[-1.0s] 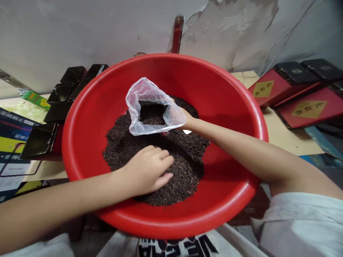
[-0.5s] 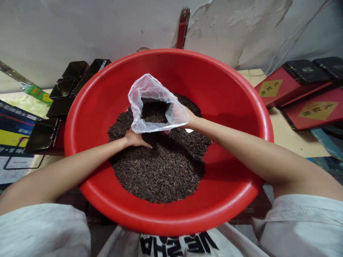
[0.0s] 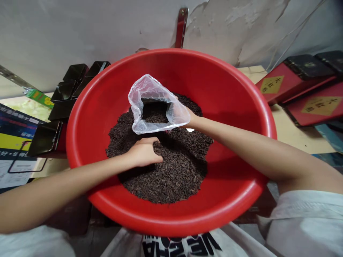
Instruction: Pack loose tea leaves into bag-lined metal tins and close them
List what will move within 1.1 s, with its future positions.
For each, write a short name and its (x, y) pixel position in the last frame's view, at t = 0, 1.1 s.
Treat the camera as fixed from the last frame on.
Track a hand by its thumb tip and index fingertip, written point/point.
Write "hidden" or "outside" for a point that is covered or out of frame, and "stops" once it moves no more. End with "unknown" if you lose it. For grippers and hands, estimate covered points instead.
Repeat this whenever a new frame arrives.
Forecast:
left hand: (160, 158)/(159, 150) (166, 187)/(166, 162)

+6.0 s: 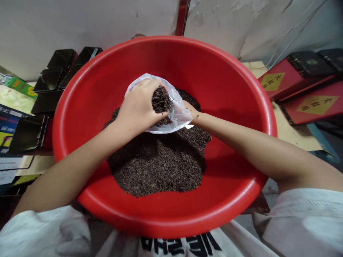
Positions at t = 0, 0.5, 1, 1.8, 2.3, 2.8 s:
rectangular metal tea tin: (162, 120) (153, 99) (152, 116) (153, 117) (157, 120) (162, 123)
translucent plastic liner bag: (169, 104) (151, 91) (151, 105) (153, 107) (158, 105) (163, 102)
handful of dark tea leaves: hidden hidden hidden (195, 172) (167, 104) (163, 114)
left hand: (165, 108)/(167, 94) (185, 134)/(190, 127) (189, 173)/(184, 140) (194, 185)/(192, 167) (172, 113)/(166, 104) (163, 119)/(164, 110)

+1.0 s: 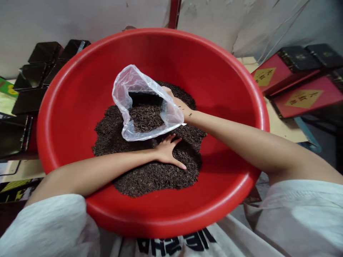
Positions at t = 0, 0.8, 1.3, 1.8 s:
rectangular metal tea tin: (147, 114) (148, 115) (152, 118) (157, 121)
translucent plastic liner bag: (145, 103) (147, 105) (152, 102) (157, 99)
handful of dark tea leaves: hidden (191, 168) (160, 101) (157, 111)
left hand: (185, 169)/(180, 137) (190, 182)/(188, 163) (166, 110)/(160, 101) (157, 117)/(158, 107)

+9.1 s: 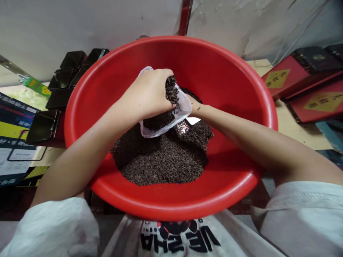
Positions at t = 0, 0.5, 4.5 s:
rectangular metal tea tin: (159, 115) (161, 118) (155, 105)
left hand: (168, 104)/(166, 93) (173, 102)/(166, 92) (168, 85)/(160, 82)

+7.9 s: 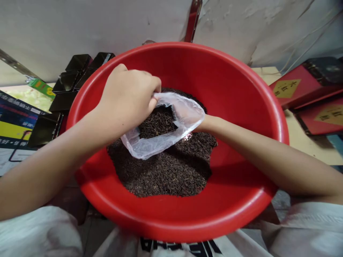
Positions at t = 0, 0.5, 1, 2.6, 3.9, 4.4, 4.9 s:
translucent plastic liner bag: (163, 124) (160, 112) (158, 103) (175, 106) (166, 106) (157, 85) (165, 96)
left hand: (155, 96)/(156, 88) (195, 179)/(193, 175) (158, 178)/(161, 140) (173, 102)/(168, 91) (164, 91)/(169, 96) (134, 87)/(138, 93) (144, 124)/(154, 106)

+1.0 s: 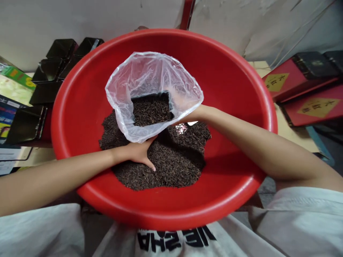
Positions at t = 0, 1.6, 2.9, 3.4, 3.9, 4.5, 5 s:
rectangular metal tea tin: (152, 111) (155, 115) (153, 109) (150, 105) (152, 107) (155, 104) (159, 108)
translucent plastic liner bag: (153, 95) (171, 98) (162, 99) (152, 75) (161, 86) (152, 86) (156, 92)
left hand: (154, 172)/(156, 134) (170, 91)/(165, 80) (161, 80)/(166, 86) (127, 77)/(132, 84) (139, 116)/(149, 98) (147, 101)/(144, 90) (158, 106)/(155, 95)
right hand: (169, 124)/(158, 107) (168, 122)/(159, 109) (168, 124)/(158, 110) (157, 117)/(161, 84) (170, 79)/(169, 91) (160, 94)/(161, 93) (155, 101)/(155, 99)

